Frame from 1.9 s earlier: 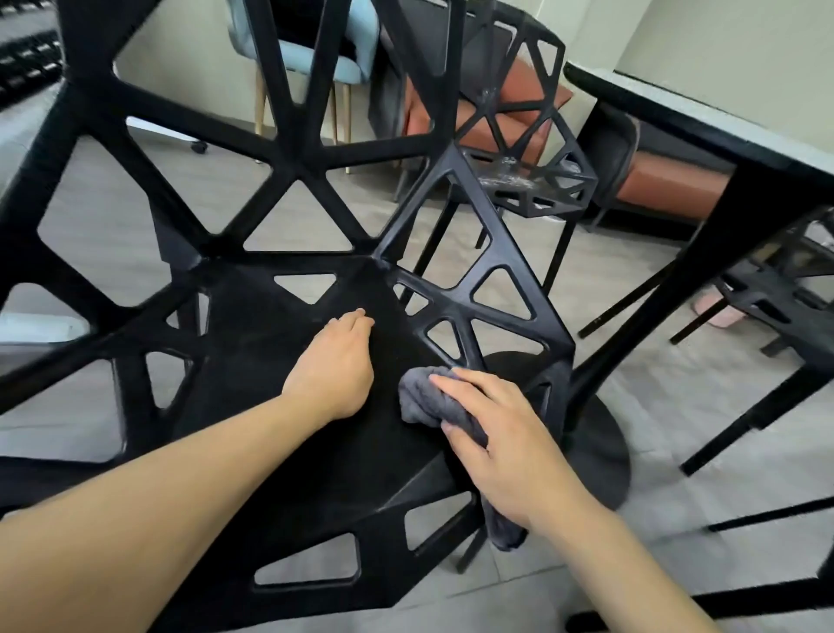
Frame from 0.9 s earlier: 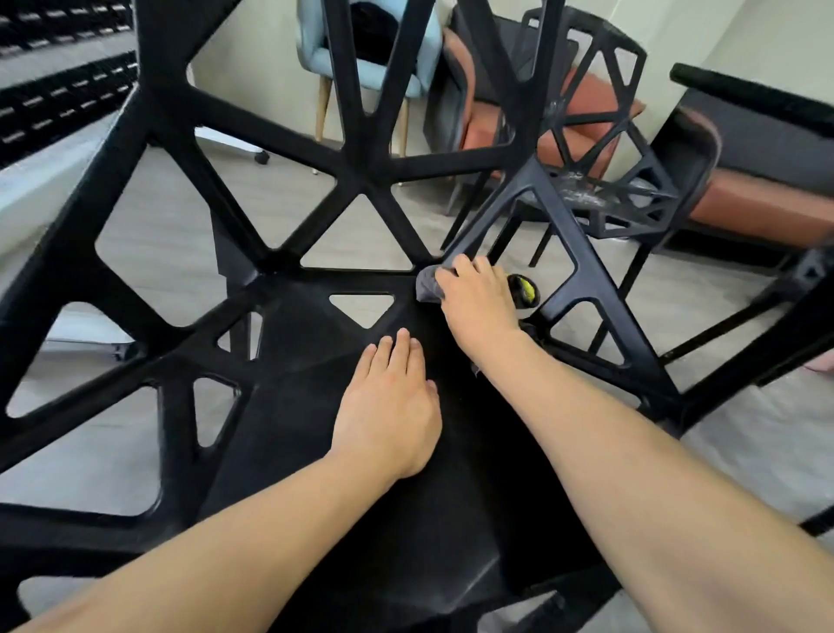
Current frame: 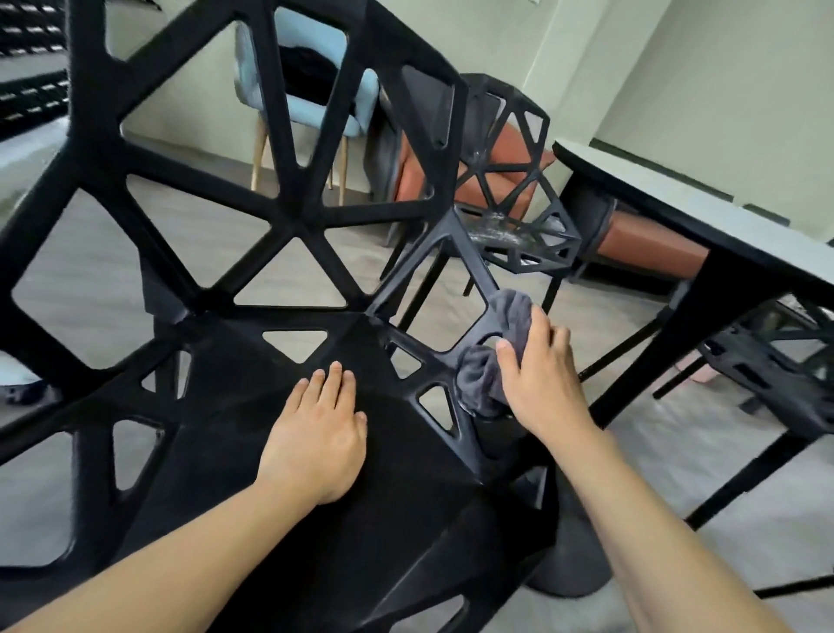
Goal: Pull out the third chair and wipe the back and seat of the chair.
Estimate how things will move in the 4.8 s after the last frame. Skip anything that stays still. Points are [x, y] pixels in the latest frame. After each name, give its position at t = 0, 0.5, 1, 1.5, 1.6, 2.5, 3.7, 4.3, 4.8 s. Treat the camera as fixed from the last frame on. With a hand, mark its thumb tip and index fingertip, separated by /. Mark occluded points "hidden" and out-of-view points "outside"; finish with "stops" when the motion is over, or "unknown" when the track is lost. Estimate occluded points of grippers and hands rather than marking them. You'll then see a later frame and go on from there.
gray and yellow cleaning cloth: [493, 355] [443, 240] [526, 407] [381, 411] [284, 433] [214, 337] [276, 390] [187, 534] [41, 578]
left hand: [362, 403]/[353, 362] [369, 406]/[371, 366] [365, 411]/[366, 374] [262, 416]/[283, 392] [232, 433]/[264, 390] [204, 413]/[160, 364] [161, 406]/[158, 362] [151, 407]/[149, 366] outside
right hand: [510, 335]/[536, 307] [452, 208]/[467, 206] [556, 391]/[574, 390] [385, 401]/[386, 381] [289, 434]/[289, 406] [217, 332]/[221, 332] [277, 406]/[277, 377] [183, 563]/[200, 503] outside/[79, 544]

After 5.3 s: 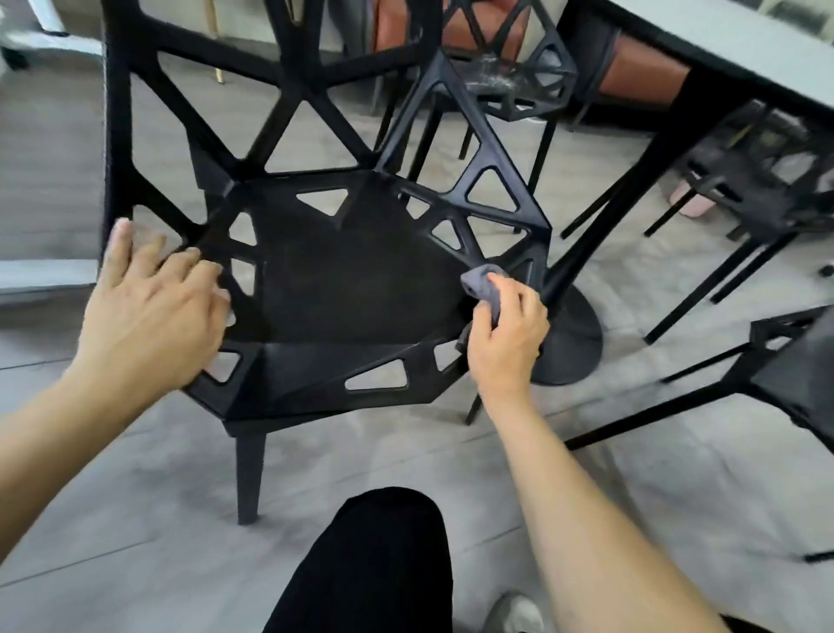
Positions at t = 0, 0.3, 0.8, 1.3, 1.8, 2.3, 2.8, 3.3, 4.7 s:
gray and yellow cleaning cloth: [485, 290] [352, 358] [435, 298] [482, 251] [479, 126] [467, 103] [460, 241] [246, 306] [395, 279]
left hand: [216, 290]/[202, 270] [349, 281]/[361, 264] [404, 271]/[405, 248] [398, 256]/[396, 240] [386, 245]/[375, 212] [386, 240]/[373, 208] [362, 250]/[352, 239] [108, 231]/[76, 182] [218, 288]/[214, 299]
right hand: [484, 304]/[494, 282] [345, 390]/[345, 350] [450, 316]/[439, 287] [492, 272]/[481, 241] [485, 147]/[482, 114] [473, 107]/[469, 91] [461, 253]/[461, 224] [249, 326]/[220, 279] [398, 282]/[395, 266]

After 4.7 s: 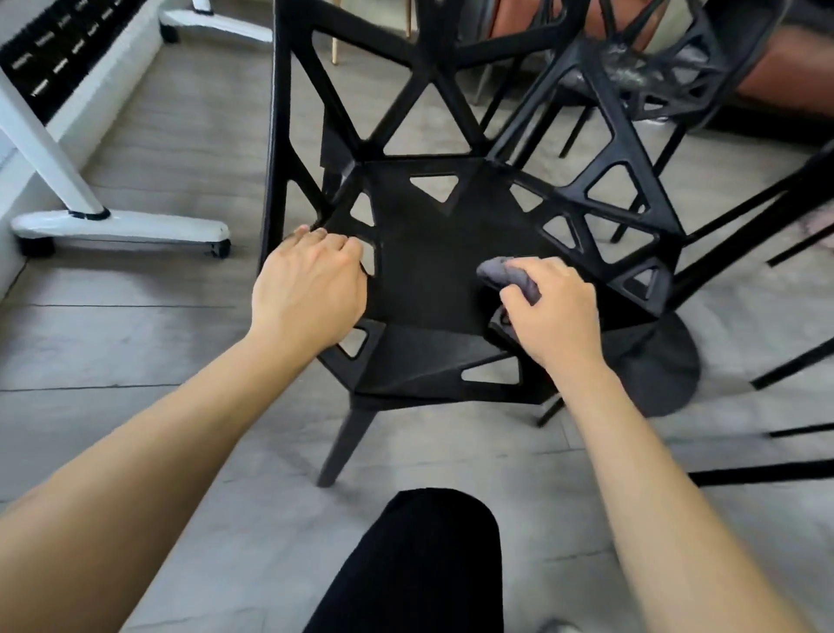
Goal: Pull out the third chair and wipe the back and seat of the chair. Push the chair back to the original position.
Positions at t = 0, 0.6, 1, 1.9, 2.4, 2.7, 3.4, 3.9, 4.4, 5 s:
gray and yellow cleaning cloth: [508, 281] [574, 328] [517, 345] [566, 260] [455, 252] [487, 260] [612, 141] hidden hidden outside
left hand: [343, 266]/[336, 277] [341, 266]/[331, 279] [344, 268]/[335, 266] [444, 302]/[428, 283] [437, 299]/[429, 278] [427, 301]/[424, 280] [531, 164]/[511, 117] unknown
right hand: [513, 284]/[509, 267] [573, 345]/[587, 319] [497, 362]/[499, 334] [580, 252]/[598, 216] [455, 238]/[443, 222] [490, 297]/[482, 229] [625, 180]/[626, 118] unknown

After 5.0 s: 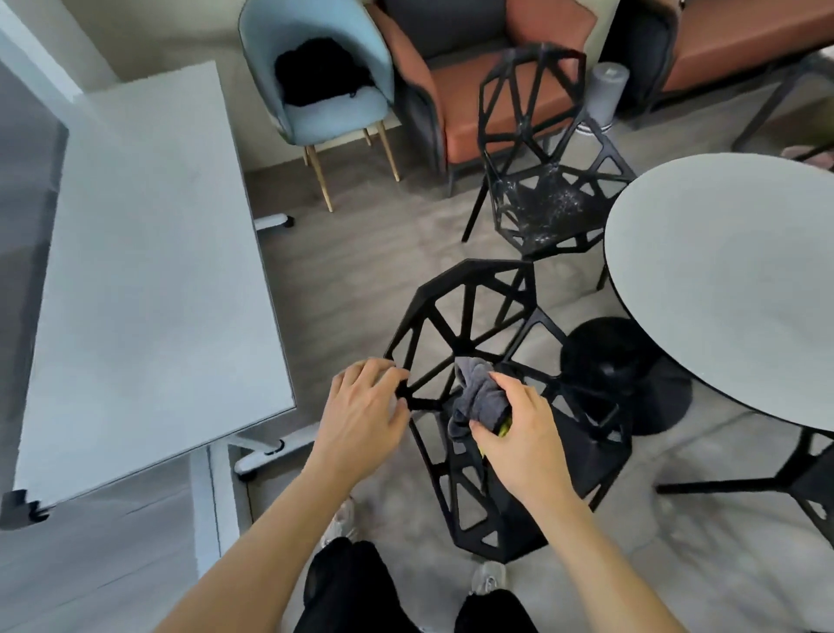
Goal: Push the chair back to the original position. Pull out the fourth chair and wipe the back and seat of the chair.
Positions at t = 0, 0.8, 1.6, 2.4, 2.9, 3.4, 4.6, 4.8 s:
gray and yellow cleaning cloth: [478, 398] [396, 342] [396, 410] [552, 613] [543, 615] [533, 503] [557, 214] [539, 152]
black geometric lattice chair: [493, 392] [495, 404] [492, 420] [523, 465] [528, 469] [584, 464] stops
left hand: [398, 405]/[402, 380] [442, 283]/[460, 281] [415, 329]/[417, 329] [436, 523]/[446, 501] [452, 533]/[463, 510] [430, 425]/[450, 411] [487, 175]/[496, 163] [473, 116]/[482, 110]
right hand: [472, 426]/[492, 378] [375, 340]/[419, 339] [375, 430]/[397, 403] outside/[558, 624] outside/[559, 597] [501, 509]/[562, 491] [532, 236]/[578, 198] [518, 172]/[555, 133]

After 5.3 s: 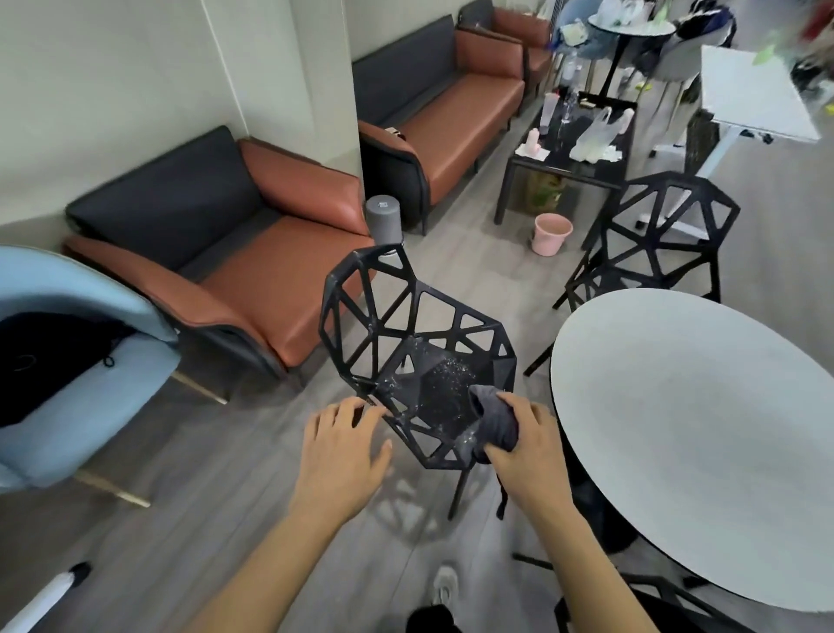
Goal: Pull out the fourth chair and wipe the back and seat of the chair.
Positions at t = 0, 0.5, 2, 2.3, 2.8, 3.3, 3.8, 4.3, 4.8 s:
gray and yellow cleaning cloth: [491, 420] [464, 312] [489, 316] [515, 330] [527, 336] [521, 347] [490, 379] [463, 391] [436, 391]
black geometric lattice chair with white specks: [414, 365] [414, 365] [423, 335] [445, 326] [469, 315] [478, 311] [469, 328] [465, 338] [457, 349]
left hand: [387, 443]/[382, 420] [383, 381]/[375, 363] [369, 320]/[350, 311] [395, 293]/[381, 275] [431, 272]/[422, 253] [445, 261]/[451, 244] [445, 272]/[465, 256] [469, 284]/[488, 263] [480, 292]/[501, 282]
right hand: [486, 448]/[498, 397] [464, 328]/[465, 299] [491, 321]/[498, 308] [513, 336]/[526, 329] [524, 341]/[540, 339] [515, 351]/[535, 353] [485, 378]/[501, 389] [458, 388]/[469, 401] [433, 389]/[434, 403]

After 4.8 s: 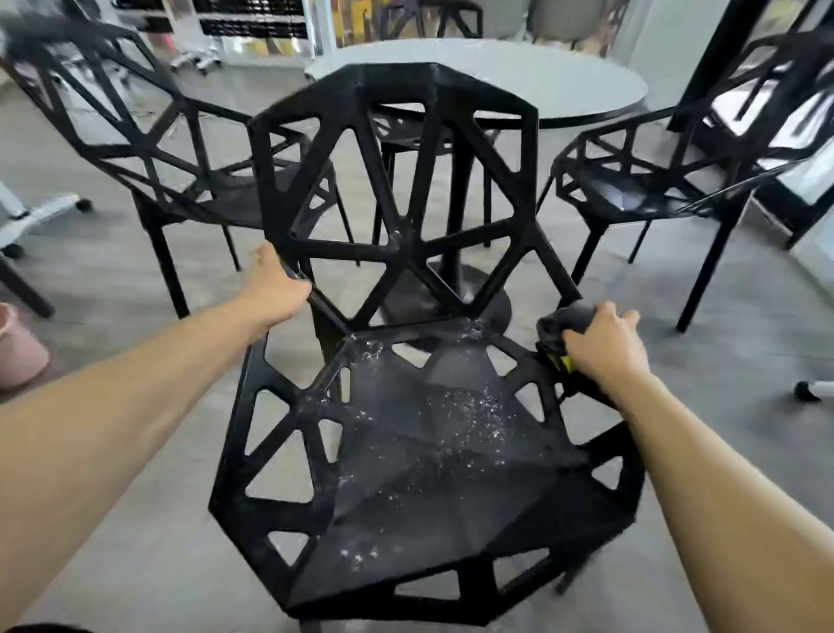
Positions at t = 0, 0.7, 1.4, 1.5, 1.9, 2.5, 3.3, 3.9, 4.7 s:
gray and yellow cleaning cloth: [564, 334] [609, 483] [613, 379] [588, 261] [493, 111] [482, 130] [545, 143] [436, 116] [360, 99]
black geometric lattice chair with white specks: [417, 358] [424, 432] [426, 364] stops
left hand: [301, 289]/[270, 253] [274, 384]/[237, 343] [261, 338]/[238, 319] [277, 263]/[262, 220] [329, 125]/[323, 149] [321, 120]/[317, 148] [317, 119]/[313, 150] [312, 120]/[305, 149] [305, 131]/[313, 135]
right hand: [570, 334]/[596, 324] [617, 487]/[657, 480] [614, 380]/[631, 361] [590, 267]/[612, 236] [472, 119]/[510, 70] [470, 108]/[500, 80] [539, 134]/[566, 124] [436, 103]/[462, 87] [349, 85]/[379, 78]

